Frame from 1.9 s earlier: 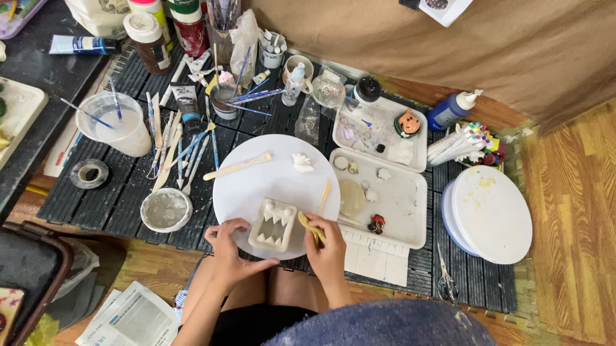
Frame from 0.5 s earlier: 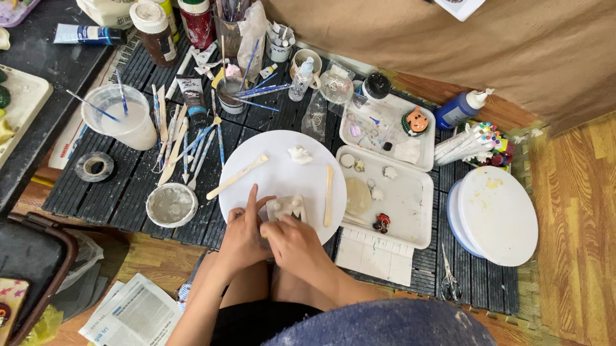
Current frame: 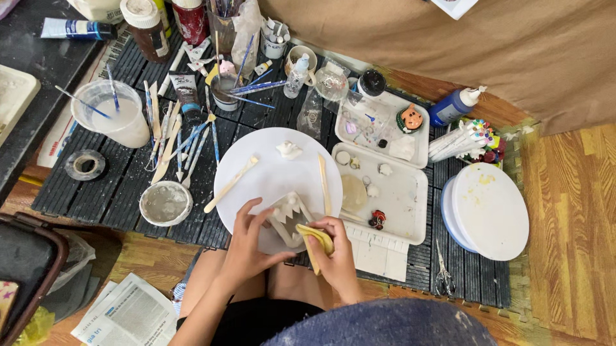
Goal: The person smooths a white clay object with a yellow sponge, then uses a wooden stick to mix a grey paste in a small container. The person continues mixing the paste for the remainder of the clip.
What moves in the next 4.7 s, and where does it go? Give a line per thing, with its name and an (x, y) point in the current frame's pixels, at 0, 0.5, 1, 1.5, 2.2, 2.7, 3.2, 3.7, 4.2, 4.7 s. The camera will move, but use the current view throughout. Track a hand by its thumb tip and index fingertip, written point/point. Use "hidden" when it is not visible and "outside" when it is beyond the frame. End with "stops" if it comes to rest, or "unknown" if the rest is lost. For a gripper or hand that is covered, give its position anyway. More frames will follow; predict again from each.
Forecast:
white clay box with toothed mouth: (290, 219) (290, 223) (290, 224) (285, 221) (285, 219) (276, 220) (283, 215) (288, 210) (299, 211) (288, 204)
round yellow sponge: (315, 242) (321, 250) (315, 252) (317, 245) (324, 235) (338, 240) (328, 216) (316, 211) (317, 213) (303, 232)
left hand: (293, 255)/(272, 208) (295, 260)/(286, 231) (294, 254)/(282, 233) (288, 260)/(272, 206) (287, 250)/(256, 190) (282, 238)/(249, 194) (258, 211)/(287, 203) (273, 212)/(289, 205) (295, 227)/(293, 193) (285, 219)/(271, 172)
right hand: (311, 237)/(317, 224) (328, 234)/(326, 221) (321, 236)/(318, 226) (316, 240)/(321, 223) (317, 236)/(315, 228) (330, 243)/(343, 222) (323, 216)/(329, 211) (313, 211)/(317, 204) (317, 215)/(320, 212) (313, 236)/(315, 238)

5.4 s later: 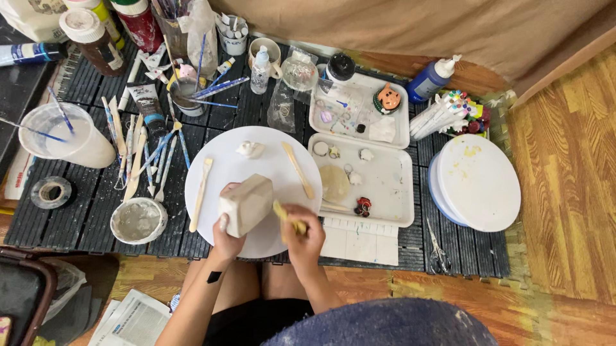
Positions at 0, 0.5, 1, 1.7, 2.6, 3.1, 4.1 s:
white clay box with toothed mouth: (246, 205) (239, 198) (236, 197) (239, 198) (264, 215) (267, 218) (250, 199)
round yellow sponge: (288, 218) (266, 219) (249, 228) (287, 220) (301, 197) (284, 220) (258, 216)
left hand: (223, 213)/(239, 184) (210, 202)/(234, 185) (206, 204)/(231, 189) (228, 213)/(220, 179) (267, 244)/(255, 186) (269, 246)/(264, 188) (251, 216)/(239, 170)
right hand: (285, 219)/(290, 216) (260, 217)/(265, 216) (247, 224)/(248, 225) (287, 215)/(294, 214) (301, 194)/(306, 193) (288, 218)/(292, 219) (270, 222)/(265, 221)

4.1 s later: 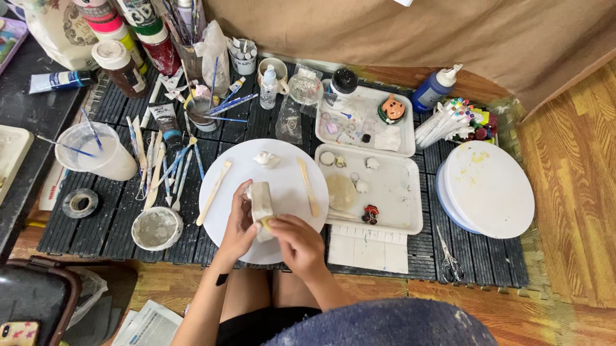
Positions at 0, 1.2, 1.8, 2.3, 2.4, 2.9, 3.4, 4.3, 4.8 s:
white clay box with toothed mouth: (261, 209) (282, 239) (282, 237) (277, 225) (279, 225) (283, 223) (282, 222) (283, 228) (279, 223)
round yellow sponge: (268, 224) (307, 252) (310, 228) (320, 244) (318, 240) (303, 252) (291, 257) (328, 250) (331, 247)
left hand: (262, 224)/(250, 181) (290, 258)/(264, 209) (292, 254)/(267, 218) (283, 248)/(252, 213) (277, 257)/(257, 214) (280, 251)/(257, 223) (286, 251)/(258, 228) (292, 256)/(263, 229) (278, 256)/(260, 222)
right hand: (279, 230)/(275, 228) (315, 231)/(307, 223) (314, 229)/(313, 213) (326, 243)/(335, 228) (320, 239)/(327, 227) (300, 249)/(304, 239) (291, 254)/(300, 237) (335, 244)/(340, 233) (343, 239)/(349, 224)

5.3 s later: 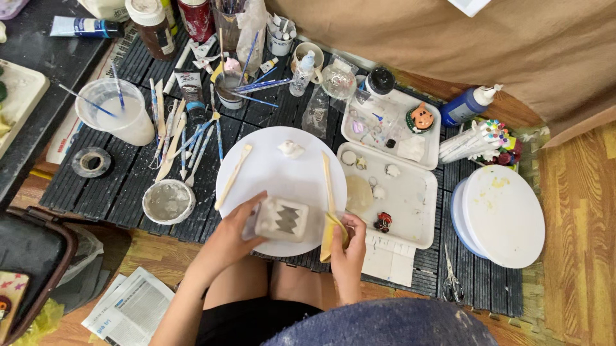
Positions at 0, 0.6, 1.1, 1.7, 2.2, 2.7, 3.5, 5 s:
white clay box with toothed mouth: (282, 219) (284, 209) (319, 200) stops
round yellow sponge: (333, 235) (328, 228) (336, 212) (319, 163) stops
wooden sculpting stick: (233, 177) (233, 177) (233, 177) (214, 203) (174, 243) (171, 226) (161, 219) (294, 240)
small container of grey paste: (168, 202) (168, 202) (168, 202) (168, 202) (168, 202) (190, 205) (194, 204) (270, 228)
left hand: (267, 241)/(263, 194) (294, 233)/(265, 187) (245, 238)/(245, 208) (226, 220)/(218, 202) (218, 273)/(197, 250) (215, 219)/(170, 193) (217, 216)/(178, 188) (281, 249)/(260, 201)
right hand: (336, 228)/(344, 217) (329, 221)/(333, 216) (337, 204)/(342, 199) (337, 214)/(341, 203) (221, 243)/(212, 234) (225, 210)/(221, 207) (203, 215)/(195, 210) (311, 226)/(303, 227)

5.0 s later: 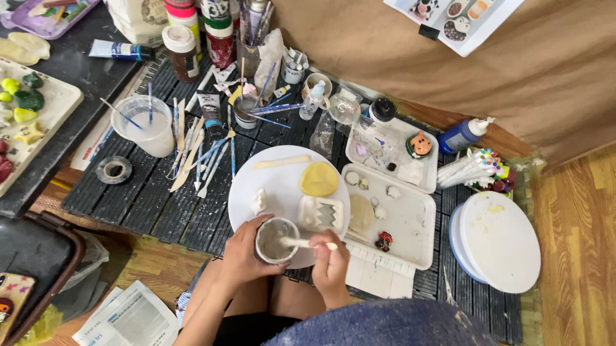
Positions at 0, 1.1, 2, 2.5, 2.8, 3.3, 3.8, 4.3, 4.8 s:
wooden sculpting stick: (308, 243) (307, 247) (296, 240) (289, 245) (298, 234) (298, 240) (299, 233) (308, 246) (312, 237)
right hand: (316, 240)/(309, 241) (315, 247)/(310, 248) (313, 252)/(299, 249) (305, 261)/(292, 262) (327, 246)/(310, 252) (331, 246)/(314, 255) (317, 237)/(305, 242) (306, 248)/(301, 241) (323, 228)/(312, 234)

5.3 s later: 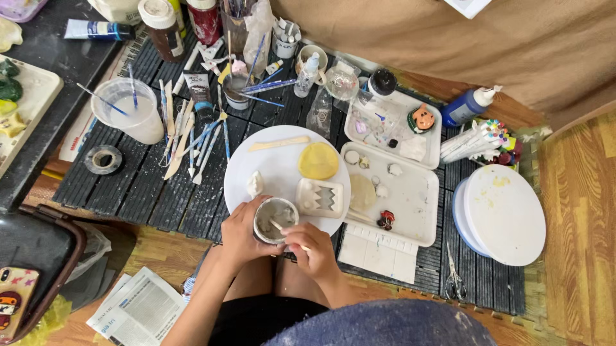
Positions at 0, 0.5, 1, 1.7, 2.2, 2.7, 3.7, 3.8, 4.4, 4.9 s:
wooden sculpting stick: (290, 235) (299, 222) (305, 217) (310, 214) (307, 214) (301, 224) (294, 232) (295, 232) (318, 217) (305, 220)
right hand: (293, 237)/(291, 237) (312, 213)/(301, 220) (311, 213)/(303, 215) (319, 198)/(309, 212) (324, 212)/(322, 208) (308, 222)/(305, 221) (308, 229)/(305, 231) (308, 228)/(305, 229) (344, 222)/(335, 221) (321, 218)/(315, 219)

